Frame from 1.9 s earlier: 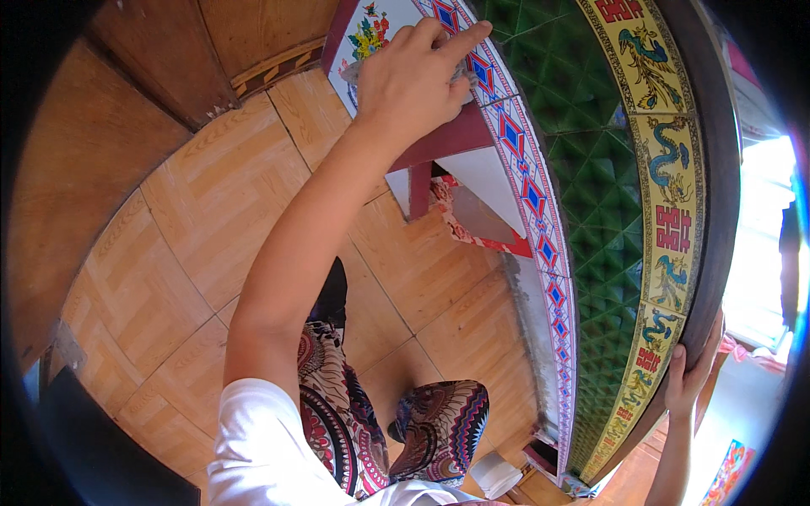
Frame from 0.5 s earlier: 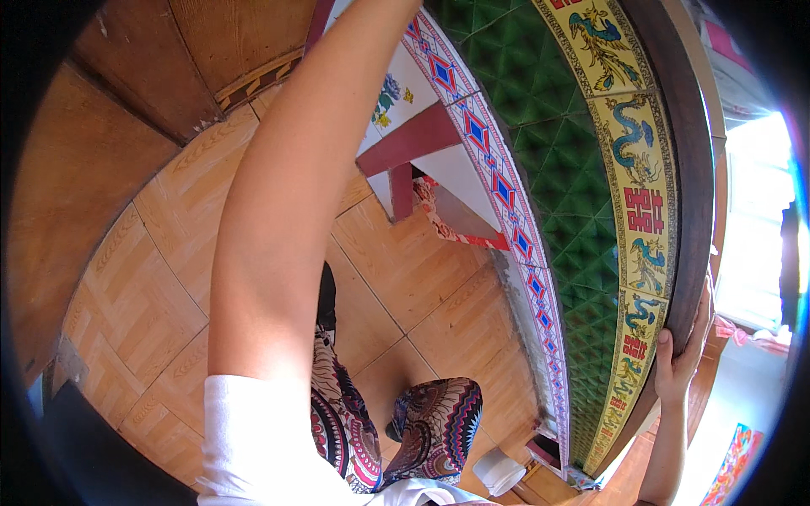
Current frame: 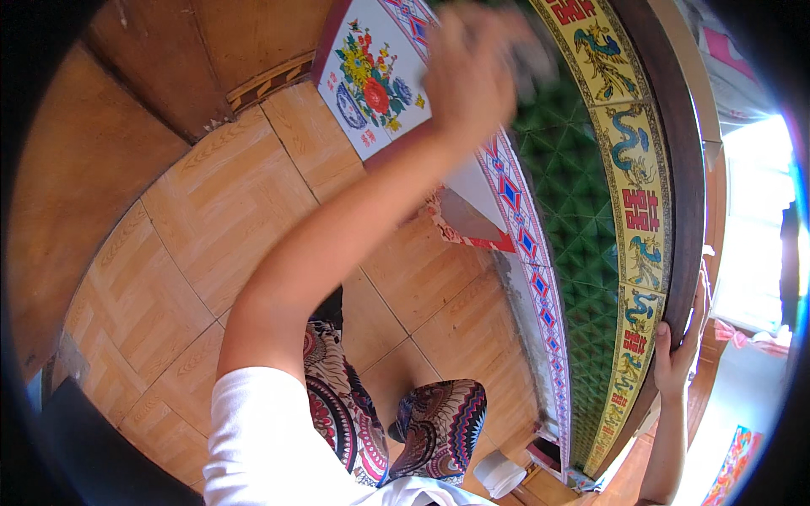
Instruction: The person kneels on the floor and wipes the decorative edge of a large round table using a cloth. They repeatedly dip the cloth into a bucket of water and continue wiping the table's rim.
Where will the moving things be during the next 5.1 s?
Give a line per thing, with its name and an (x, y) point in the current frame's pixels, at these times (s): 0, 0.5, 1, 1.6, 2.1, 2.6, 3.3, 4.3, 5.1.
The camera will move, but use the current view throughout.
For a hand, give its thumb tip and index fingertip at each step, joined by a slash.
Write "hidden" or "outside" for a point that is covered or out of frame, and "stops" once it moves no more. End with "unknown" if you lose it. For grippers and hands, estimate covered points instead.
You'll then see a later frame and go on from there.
gray wiping rag: (525, 57) (540, 166) (546, 154) (553, 138) (549, 144) (545, 150) (558, 191) (551, 156) (495, 57)
left hand: (493, 55)/(513, 40) (568, 199)/(573, 177) outside (535, 147)/(557, 137) outside (537, 167)/(542, 148) (539, 214)/(551, 178) (541, 171)/(534, 135) (508, 71)/(490, 39)
right hand: (668, 320)/(702, 275) (666, 318)/(700, 271) (665, 322)/(699, 276) (665, 316)/(699, 267) (663, 318)/(697, 269) (665, 314)/(695, 266) (661, 303)/(696, 261) (666, 330)/(708, 281) (625, 405)/(638, 389)

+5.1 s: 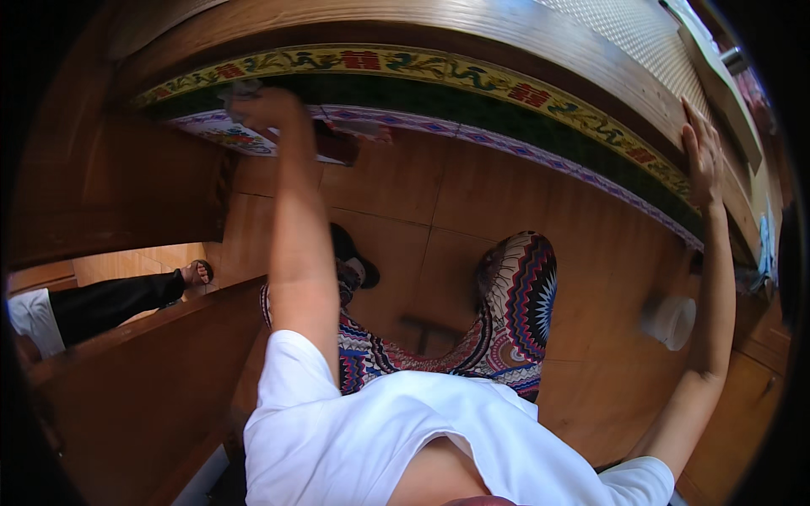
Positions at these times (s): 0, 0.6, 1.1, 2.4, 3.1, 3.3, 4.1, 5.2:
gray wiping rag: (243, 96) (297, 94) (484, 122) (348, 93) (538, 136) (522, 134) (515, 121) (582, 160)
left hand: (248, 93)/(237, 95) (274, 90)/(275, 80) (517, 138)/(472, 116) (353, 87)/(324, 85) (557, 149)/(542, 124) (522, 154)/(532, 147) (529, 143)/(511, 120) (648, 68)/(646, 42)
right hand: (688, 127)/(688, 99) (691, 134)/(693, 105) (686, 126)/(689, 99) (693, 130)/(694, 103) (687, 125)/(688, 100) (691, 129)/(693, 103) (692, 131)/(699, 115) (618, 167)/(604, 141)

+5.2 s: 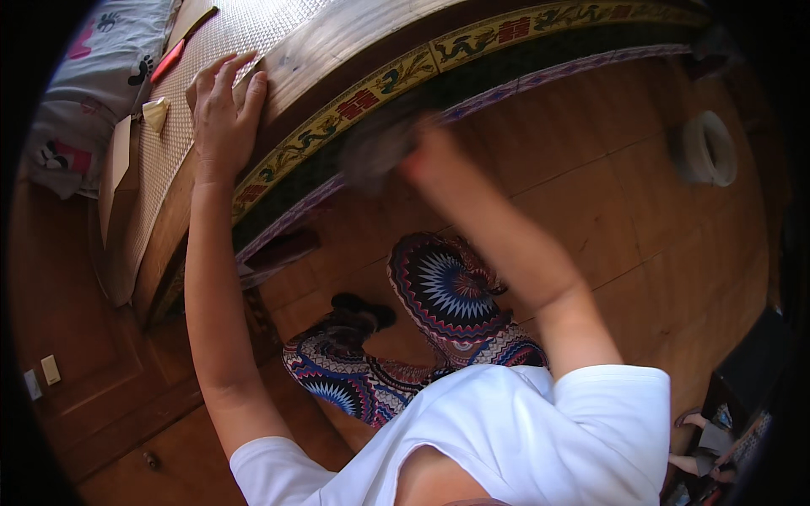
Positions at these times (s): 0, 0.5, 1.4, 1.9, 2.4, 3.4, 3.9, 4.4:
gray wiping rag: (377, 145) (529, 72) (386, 145) (598, 56) (426, 118) (555, 65) (484, 87) (617, 53)
left hand: (255, 86)/(246, 66) (250, 90)/(245, 74) (245, 89)/(243, 76) (248, 86)/(247, 72) (241, 92)/(242, 80) (241, 92)/(242, 81) (240, 94)/(242, 83) (254, 83)/(255, 75)
right hand: (414, 109)/(383, 107) (480, 82)/(502, 71) (361, 161)/(353, 158) (576, 49)/(590, 33) (430, 125)/(419, 118) (543, 64)/(568, 55) (481, 93)/(511, 77) (577, 38)/(594, 26)

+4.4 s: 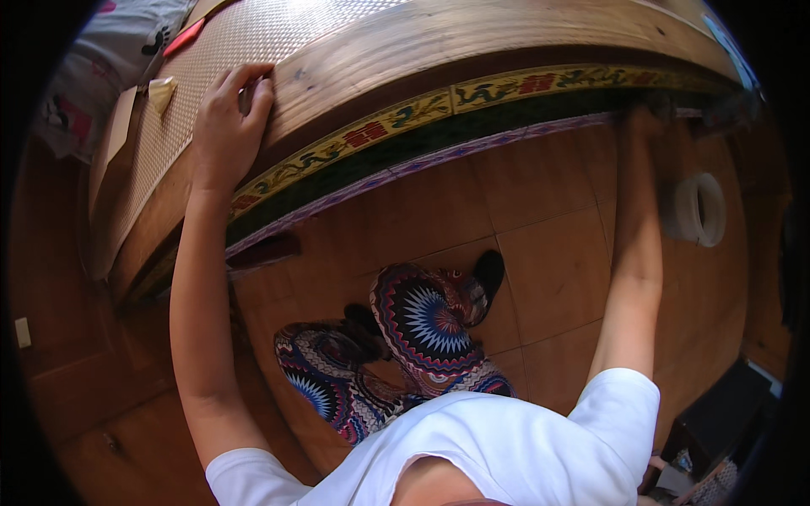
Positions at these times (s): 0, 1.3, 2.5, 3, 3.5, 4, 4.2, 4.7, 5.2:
gray wiping rag: (656, 106) (317, 196) (264, 198) (236, 203) (334, 181) (243, 211) (264, 206) (312, 186) (291, 207)
left hand: (262, 83)/(265, 71) (407, 305)/(404, 294) (384, 303)/(389, 285) (389, 290)/(391, 278) (381, 300)/(385, 280) (387, 304)/(389, 280) (396, 303)/(396, 277) (402, 319)/(406, 295) (394, 307)/(392, 287)
right hand: (618, 81)/(639, 72) (299, 223)/(279, 226) (266, 206)/(250, 211) (233, 221)/(226, 219) (343, 174)/(320, 178) (248, 212)/(235, 228) (278, 206)/(261, 214) (320, 185)/(298, 188) (310, 203)/(283, 210)

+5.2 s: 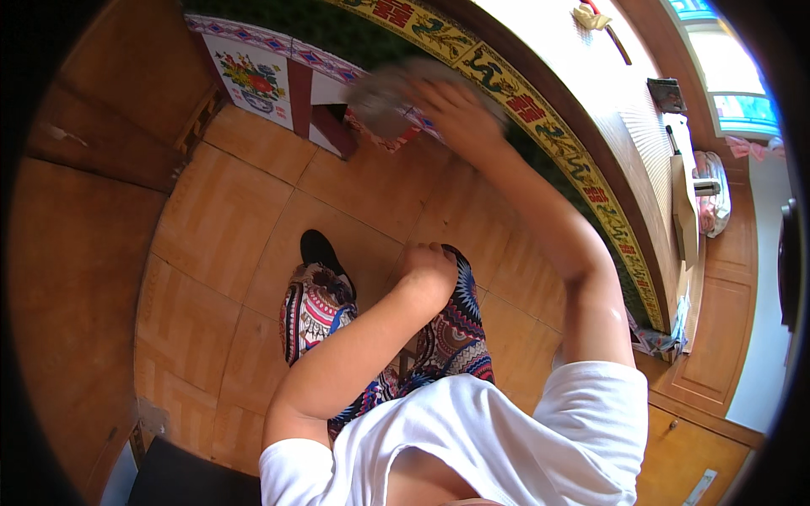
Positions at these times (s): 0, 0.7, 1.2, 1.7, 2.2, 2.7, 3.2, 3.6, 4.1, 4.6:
gray wiping rag: (415, 96) (360, 76) (337, 83) (307, 80) (492, 183) (382, 73) (571, 279) (427, 120) (581, 302) (480, 184)
left hand: (434, 280)/(436, 258) (447, 303)/(440, 305) (319, 373)/(303, 356) (273, 427)/(264, 420) (227, 409)/(218, 408) (225, 396)/(221, 394) (224, 404)/(218, 399) (201, 390)/(198, 381) (181, 386)/(176, 378) (195, 350)/(177, 346)
right hand: (439, 119)/(410, 90) (344, 91)/(328, 55) (320, 91)/(303, 68) (304, 88)/(293, 62) (504, 198)/(491, 179) (408, 83)/(382, 60) (566, 283)/(572, 276) (439, 147)/(428, 121) (570, 298)/(579, 294) (485, 199)/(485, 184)

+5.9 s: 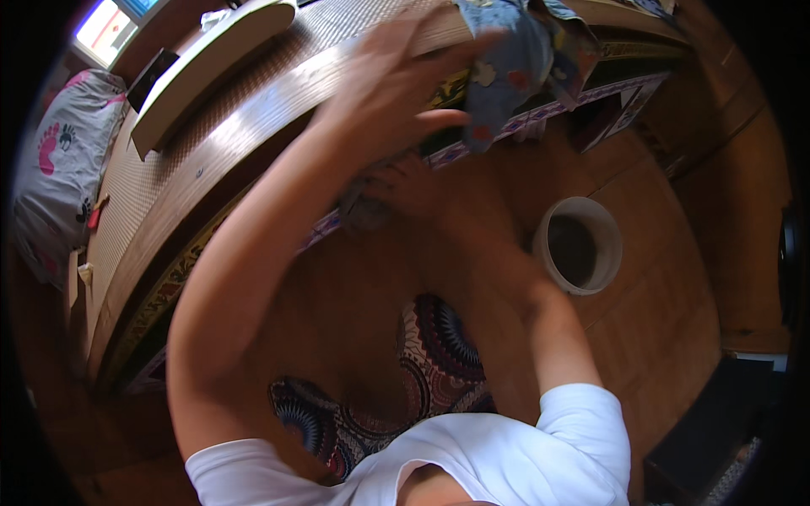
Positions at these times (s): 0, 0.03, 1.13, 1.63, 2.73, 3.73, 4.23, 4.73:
gray wiping rag: (370, 200) (364, 210) (501, 120) (569, 88) hidden hidden hidden hidden
blue and orange patterned cloth: (521, 57) (521, 57) (244, 153) (237, 149) (438, 217) (573, 120) (523, 141) (504, 153)
left hand: (439, 103)/(446, 37) (490, 96)/(519, 34) (210, 165)/(211, 133) (188, 159)/(192, 139) (287, 173)/(304, 73) (278, 172)/(296, 79) (284, 173)/(295, 82) (293, 171)/(303, 80)
right hand: (382, 192)/(360, 189) (373, 193)/(351, 190) (474, 120)/(509, 105) (559, 100)/(584, 83) (356, 224)/(378, 189) (567, 84)/(589, 101) (498, 117)/(523, 115) (426, 144)/(457, 131)

